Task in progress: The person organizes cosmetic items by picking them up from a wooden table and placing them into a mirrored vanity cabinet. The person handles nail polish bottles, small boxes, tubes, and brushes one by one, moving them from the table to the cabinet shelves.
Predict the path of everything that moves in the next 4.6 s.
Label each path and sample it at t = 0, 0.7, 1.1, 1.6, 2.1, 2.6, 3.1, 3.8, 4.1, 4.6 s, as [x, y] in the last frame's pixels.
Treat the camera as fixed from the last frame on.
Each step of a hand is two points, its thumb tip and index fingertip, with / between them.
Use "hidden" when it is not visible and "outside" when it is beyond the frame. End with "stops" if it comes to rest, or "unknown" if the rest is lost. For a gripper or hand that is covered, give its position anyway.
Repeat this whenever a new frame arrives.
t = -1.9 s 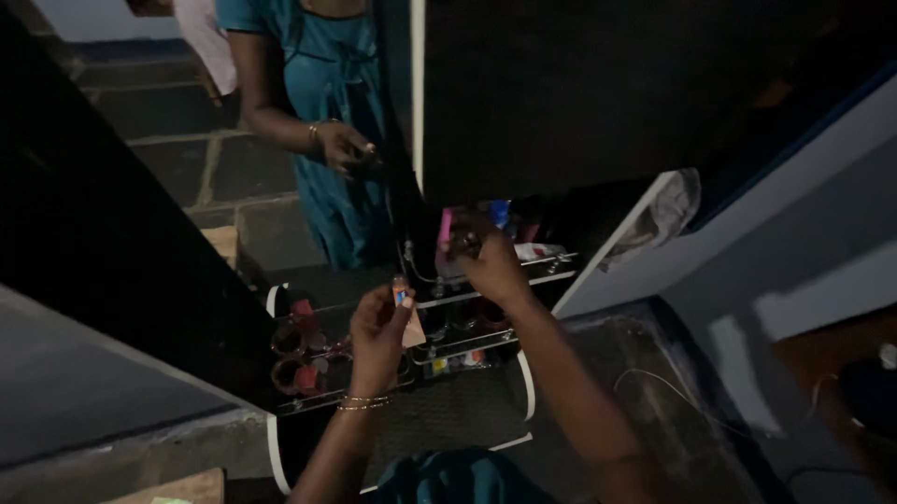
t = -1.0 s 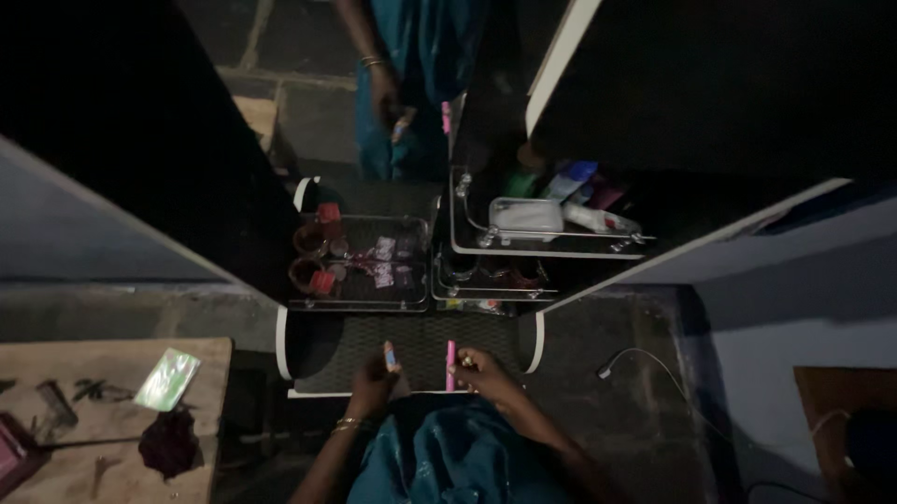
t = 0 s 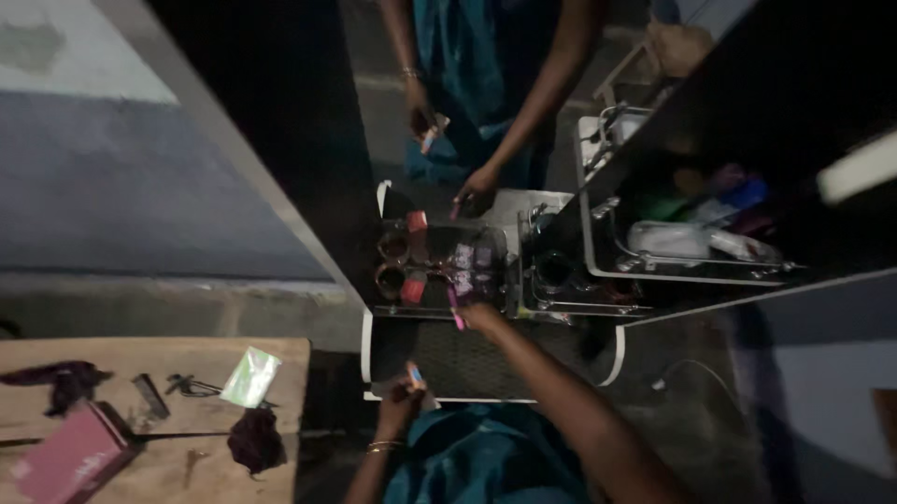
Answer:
pink cosmetic stick: [455, 308] [431, 267] stops
peach tube with blue label: [419, 384] [371, 408] [424, 361] [446, 305] [414, 265] [442, 352] [501, 385] [587, 349] [619, 304] [732, 267]
left hand: [423, 386]/[420, 383] [375, 410]/[367, 399] [425, 368]/[422, 355] [411, 371]/[409, 367] [387, 384]/[380, 387] [433, 364]/[425, 352] [484, 386]/[483, 386] [526, 447]/[522, 444] [521, 446]/[514, 449] [505, 416]/[501, 414]
right hand: [450, 301]/[451, 299] [431, 274]/[433, 267] [435, 337]/[433, 340] [453, 292]/[451, 298] [431, 255]/[432, 252] [458, 346]/[458, 348] [533, 382]/[528, 388] [616, 370]/[607, 370] [657, 313]/[646, 306] [792, 271]/[791, 249]

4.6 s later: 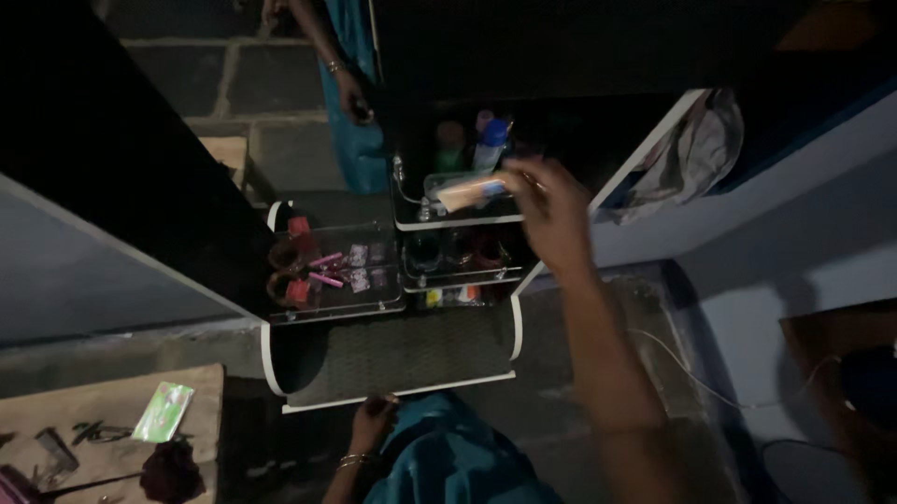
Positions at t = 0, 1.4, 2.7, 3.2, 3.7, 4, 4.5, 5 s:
peach tube with blue label: [471, 192] [422, 153] stops
left hand: [398, 395]/[398, 395] [367, 403]/[367, 405] [293, 492]/[294, 493] [216, 483]/[222, 488] [191, 483]/[193, 483] [194, 461]/[198, 464] [146, 433]/[141, 428] [143, 416]/[129, 403]
right hand: [510, 184]/[508, 167] [531, 168]/[531, 145] [339, 348]/[348, 351] [271, 306]/[276, 315] [265, 251]/[266, 258] [265, 310]/[273, 307] [229, 485]/[231, 476] [246, 474]/[250, 469]

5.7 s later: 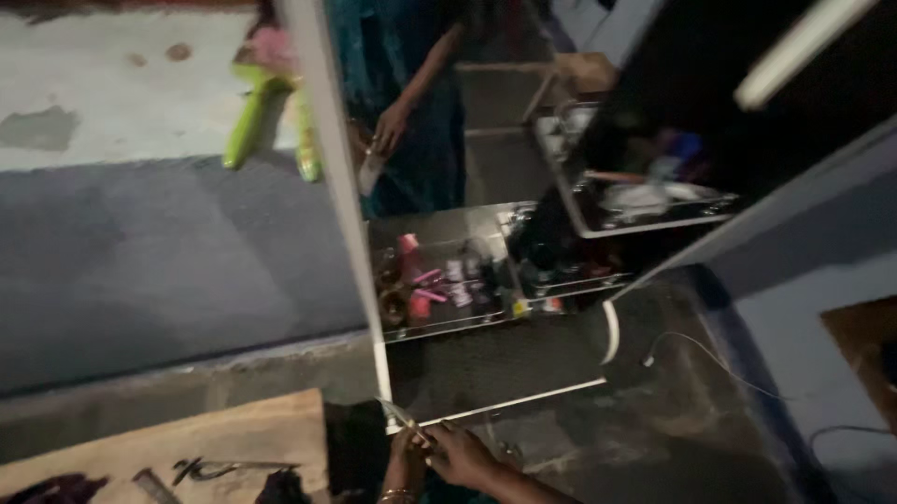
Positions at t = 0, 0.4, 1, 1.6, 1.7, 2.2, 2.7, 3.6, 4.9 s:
flat green packet: [399, 416] [496, 360] [653, 311] [635, 302] [628, 279] hidden hidden hidden [541, 251]
left hand: [411, 416]/[424, 423] [516, 374]/[513, 373] [609, 387]/[582, 375] [607, 392]/[593, 391] [601, 391]/[588, 392] [577, 393]/[567, 394] [568, 390]/[557, 392] [564, 400]/[556, 404] outside
right hand: [429, 461]/[424, 436] [532, 408]/[530, 393] [662, 333]/[666, 324] [657, 317]/[652, 301] [656, 292]/[651, 281] [593, 240]/[591, 233] [576, 198]/[568, 197] [558, 244]/[552, 231] outside

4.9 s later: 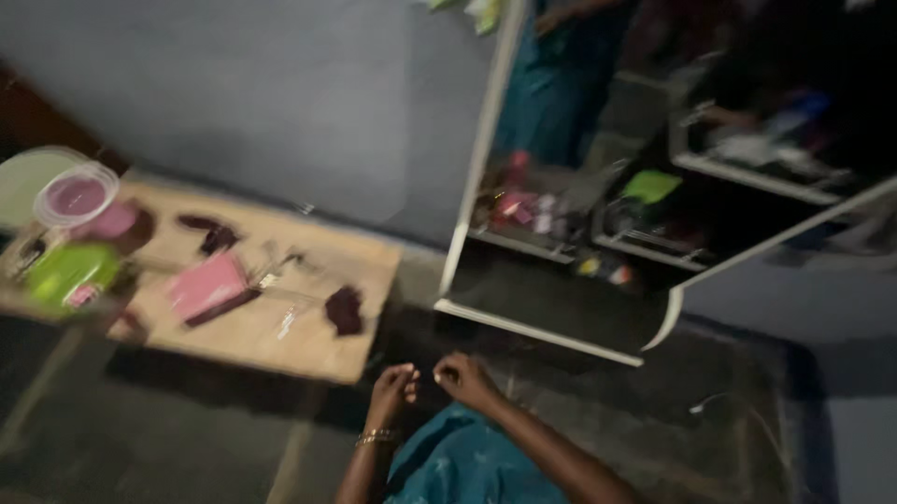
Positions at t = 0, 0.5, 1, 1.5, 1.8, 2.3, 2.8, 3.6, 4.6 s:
pink cardboard box: [210, 288] [210, 288] [210, 288] [210, 288] [210, 288] [226, 291] [240, 304] [210, 287] [235, 308]
left hand: [410, 369]/[412, 369] [309, 416]/[312, 417] [205, 401]/[211, 404] [195, 363]/[198, 372] [186, 334]/[184, 352] [204, 314]/[194, 316] [213, 321]/[211, 322] [171, 259]/[171, 260] [204, 318]/[201, 324]
right hand: [438, 377]/[439, 373] [339, 408]/[344, 407] [272, 354]/[273, 357] [216, 331]/[219, 335] [217, 320]/[218, 322] [238, 294]/[260, 273] [254, 306]/[269, 298] [238, 231]/[238, 234] [245, 306]/[259, 310]

